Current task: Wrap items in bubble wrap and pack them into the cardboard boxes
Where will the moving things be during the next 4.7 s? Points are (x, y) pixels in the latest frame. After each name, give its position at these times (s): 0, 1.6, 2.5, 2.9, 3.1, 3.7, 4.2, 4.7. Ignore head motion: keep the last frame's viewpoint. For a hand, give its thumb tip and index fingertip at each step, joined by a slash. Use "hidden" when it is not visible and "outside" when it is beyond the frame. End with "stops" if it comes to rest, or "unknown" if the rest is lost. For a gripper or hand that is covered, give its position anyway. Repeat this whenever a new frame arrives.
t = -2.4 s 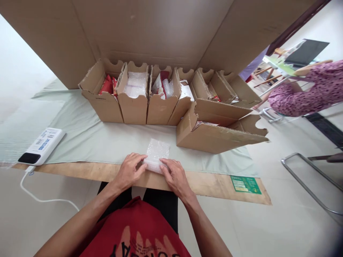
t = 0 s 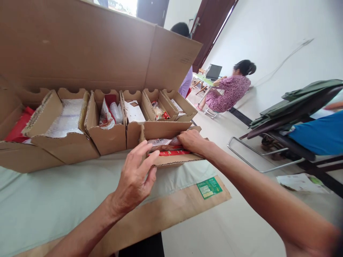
clear bubble wrap sheet: hidden (140, 182) (123, 167) (110, 160) (107, 161) (136, 150) (162, 140) (160, 159)
cardboard box with snack packets: (171, 146) (138, 191) (111, 170) (96, 168) (101, 170) (104, 168) (99, 171) (88, 175)
left hand: (150, 165)/(161, 154) (96, 231)/(91, 202) (74, 216)/(68, 199) (68, 216)/(53, 204) (64, 214)/(50, 202) (62, 215)/(49, 197) (61, 216)/(56, 207) (64, 217)/(57, 209)
right hand: (182, 140)/(181, 142) (148, 219)/(152, 213) (133, 203)/(138, 189) (120, 197)/(124, 186) (138, 180)/(138, 171) (104, 160)/(111, 161) (171, 148)/(172, 150) (161, 171)/(160, 163)

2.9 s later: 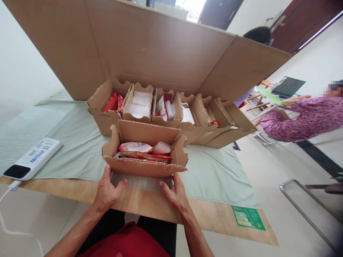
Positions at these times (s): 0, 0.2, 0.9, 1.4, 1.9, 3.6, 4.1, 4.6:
clear bubble wrap sheet: (162, 148) (161, 148) (192, 148) (223, 147) (207, 165) (202, 166) stops
cardboard box with snack packets: (145, 151) (147, 153) (149, 153) (145, 154) (140, 154) (66, 148) (66, 135) (69, 127)
right hand: (162, 181)/(164, 175) (181, 174)/(180, 166) (158, 147)/(160, 149) (229, 158)/(226, 160) (204, 176)/(202, 169) (102, 173)/(95, 153) (97, 163)/(92, 144) (99, 155)/(95, 135)

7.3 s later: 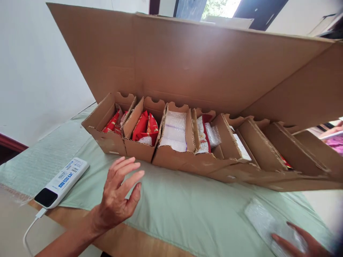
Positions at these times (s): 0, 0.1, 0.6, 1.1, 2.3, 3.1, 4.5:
clear bubble wrap sheet: hidden (269, 241) outside outside outside (165, 235) outside
left hand: (135, 182)/(146, 173) (140, 198)/(152, 191) (183, 248)/(180, 225) (171, 253)/(167, 228) (161, 219)/(157, 192) (156, 256)/(161, 243) (145, 254)/(135, 215)

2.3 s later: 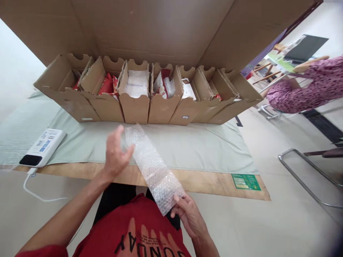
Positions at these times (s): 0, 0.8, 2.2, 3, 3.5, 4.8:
clear bubble wrap sheet: (154, 169) (139, 149) (133, 165) (121, 151) outside hidden
left hand: (135, 145)/(128, 129) (136, 168)/(140, 162) (126, 166)/(120, 154) (113, 155)/(115, 141) outside (86, 98)/(89, 98)
right hand: (174, 195)/(170, 194) (154, 173)/(146, 161) (136, 161)/(130, 160) (132, 158)/(120, 144) (134, 141)/(133, 139) (136, 142)/(132, 142)

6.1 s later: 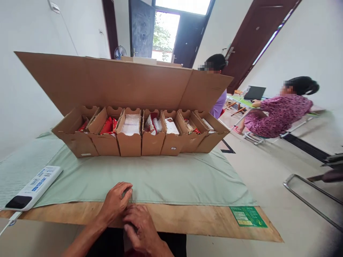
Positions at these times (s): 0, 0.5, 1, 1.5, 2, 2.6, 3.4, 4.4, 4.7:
clear bubble wrap sheet: hidden hidden hidden (68, 116) (130, 166) (149, 179) (155, 178) (161, 175) (160, 174)
left hand: (130, 190)/(134, 189) (134, 167)/(138, 167) (134, 165)/(137, 166) (133, 163)/(136, 162) (132, 172)/(138, 163) (148, 179)/(147, 178) (127, 179)/(128, 178) (134, 171)/(139, 167) (136, 170)/(138, 173)
right hand: (126, 229)/(120, 226) (127, 223)/(123, 221) (73, 117)/(79, 121) (81, 116)/(83, 116) (142, 163)/(137, 179) (159, 186)/(161, 174) (189, 179)/(189, 180) (187, 174)/(184, 169) (183, 172)/(181, 173)

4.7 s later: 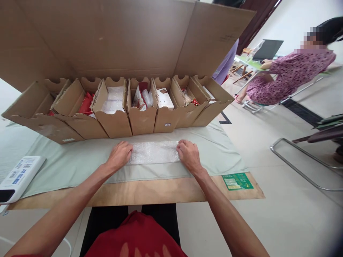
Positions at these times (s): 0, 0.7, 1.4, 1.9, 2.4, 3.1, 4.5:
clear bubble wrap sheet: (154, 152) (154, 169) (154, 155) stops
clear bubble wrap sheet: hidden hidden hidden hidden (116, 126) (153, 174) (155, 162)
left hand: (128, 151)/(132, 153) (113, 160)/(111, 156) (121, 150)/(124, 146) (120, 149)/(125, 149) (104, 152)/(119, 144) (129, 180)/(132, 158) (136, 167)/(139, 165)
right hand: (179, 148)/(177, 149) (192, 164)/(193, 160) (145, 108)/(141, 109) (90, 111)/(91, 113) (129, 134)/(132, 136) (167, 173)/(167, 173) (143, 121)/(139, 120)

